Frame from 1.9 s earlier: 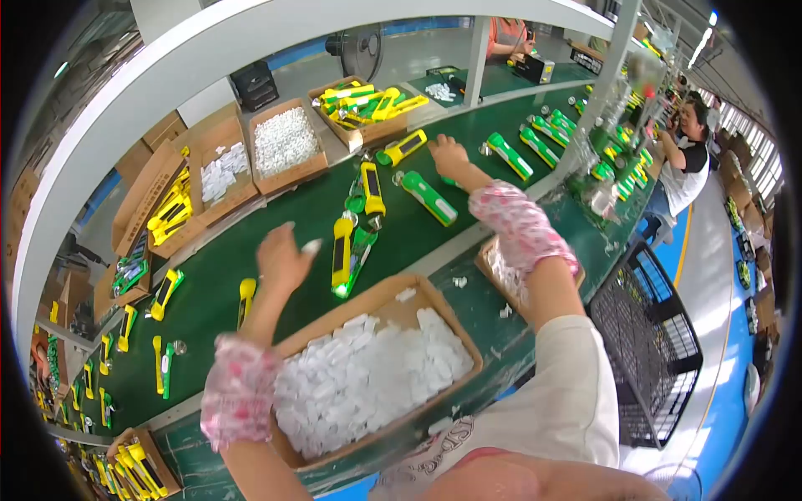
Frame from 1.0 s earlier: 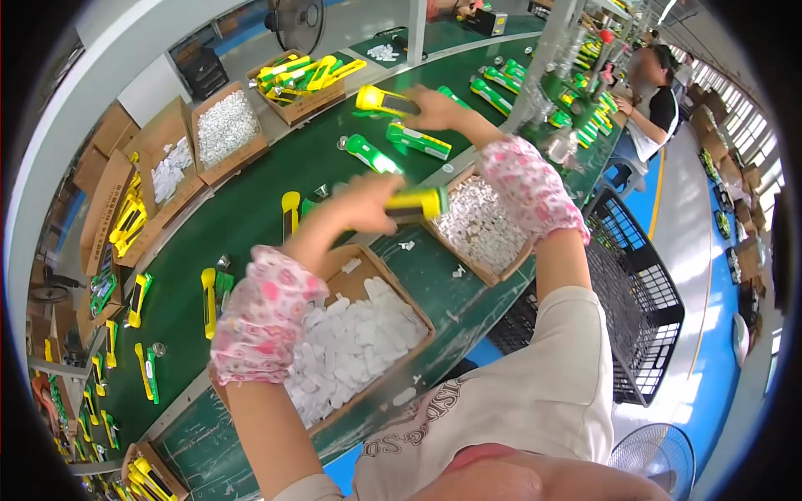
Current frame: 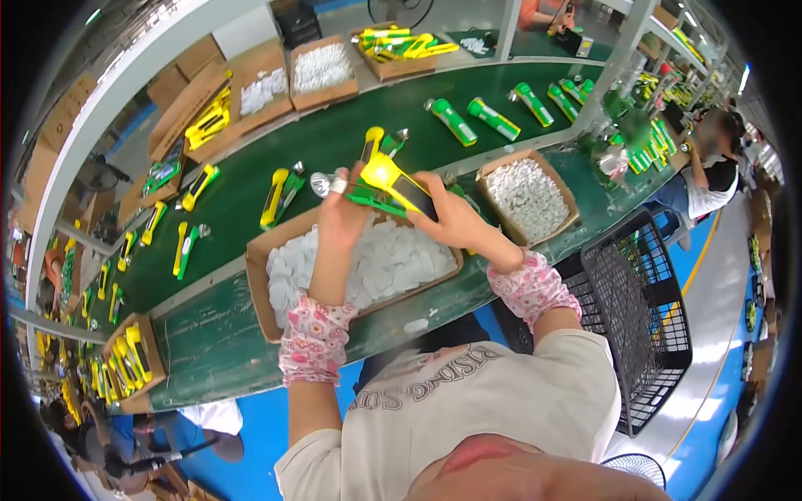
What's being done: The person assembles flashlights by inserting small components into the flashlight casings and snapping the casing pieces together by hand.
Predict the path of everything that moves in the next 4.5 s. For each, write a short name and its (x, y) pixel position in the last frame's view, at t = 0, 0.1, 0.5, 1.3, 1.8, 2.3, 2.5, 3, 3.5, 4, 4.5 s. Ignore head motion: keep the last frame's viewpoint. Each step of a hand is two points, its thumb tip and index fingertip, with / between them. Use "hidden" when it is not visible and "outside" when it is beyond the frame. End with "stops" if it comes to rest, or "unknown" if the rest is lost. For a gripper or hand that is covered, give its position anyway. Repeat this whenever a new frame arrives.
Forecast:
green and yellow solar flashlight: (391, 190) (378, 188) (337, 190) (348, 189) (353, 192) (340, 192) (338, 193) (332, 194) (330, 199) (324, 195) (336, 190)
white oval plastic piece: hidden hidden hidden (346, 159) (349, 182) hidden hidden hidden hidden hidden hidden
left hand: (337, 177)/(346, 168) (320, 184)/(334, 173) (310, 177)/(333, 174) (316, 178)/(342, 161) (339, 184)/(347, 162) (320, 182)/(333, 172) (316, 186)/(326, 177) (315, 190)/(325, 181) (327, 194)/(329, 189) (328, 185)/(327, 180) (336, 185)/(348, 181)
right hand: (413, 217)/(420, 175) (394, 210)/(402, 169) (394, 217)/(393, 212) (354, 157)/(349, 156) (354, 185)/(333, 164) (369, 232)/(357, 180) (366, 199)/(360, 176) (364, 190)/(353, 181) (358, 208)/(346, 191) (360, 222)/(341, 192) (385, 212)/(369, 189)

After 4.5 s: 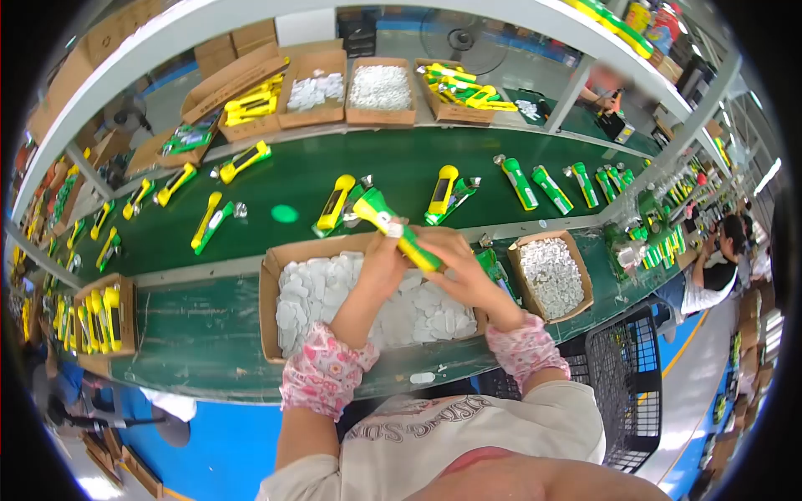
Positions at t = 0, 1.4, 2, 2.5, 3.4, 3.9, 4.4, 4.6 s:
green and yellow solar flashlight: (396, 230) (375, 220) (420, 232) (414, 226) (527, 184) (530, 197) stops
green and yellow solar flashlight: (446, 195) (446, 195) (446, 195) (446, 195) (476, 193) (480, 189) (411, 209) (406, 212)
left hand: (393, 224)/(403, 222) (373, 218)/(383, 210) (408, 230)/(412, 217) (413, 235)/(403, 216) (476, 205)/(452, 184) (472, 186)/(464, 186) (398, 191)/(413, 194) (382, 194)/(406, 197)
right hand: (439, 268)/(432, 241) (538, 276)/(541, 273) (422, 227)/(421, 222) (413, 226)/(421, 204) (507, 204)/(519, 185) (508, 209)/(516, 199) (437, 276)/(434, 268) (415, 288)/(418, 280)

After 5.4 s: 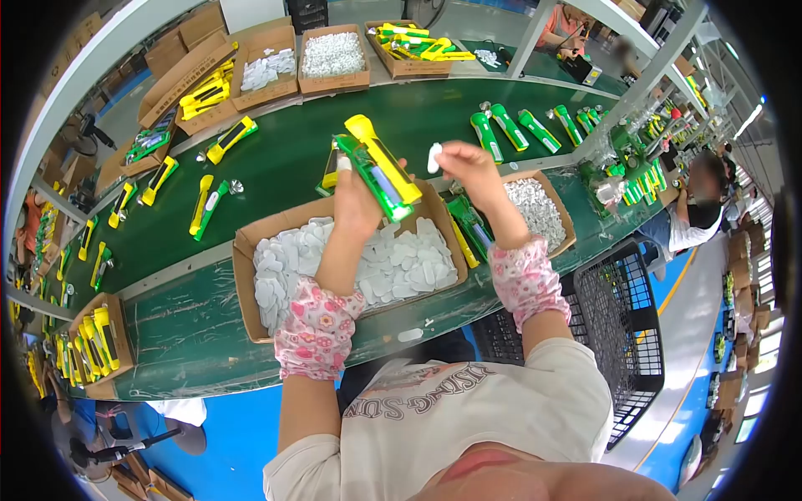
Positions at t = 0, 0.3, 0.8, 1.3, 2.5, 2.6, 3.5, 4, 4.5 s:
green and yellow solar flashlight: (380, 169) (387, 177) (407, 170) (408, 172) (407, 168) (406, 168) (382, 179) (371, 177) (381, 191)
white oval plastic piece: (434, 158) (387, 164) (410, 171) (421, 166) (411, 173) (410, 173) hidden hidden hidden
left hand: (345, 155)/(377, 146) (374, 168)/(391, 152) (405, 176)/(382, 142) (406, 176)/(396, 148) (405, 176)/(388, 149) (404, 175)/(386, 150) (357, 169)/(369, 160) (353, 172)/(365, 162) (374, 174)/(374, 161)
right hand: (437, 160)/(433, 154) (392, 165)/(388, 150) (414, 180)/(414, 168) (425, 174)/(429, 166) (417, 175)/(418, 165) (416, 175)/(416, 164) (404, 185)/(403, 169) (393, 197)/(392, 173) (394, 238)/(398, 194)

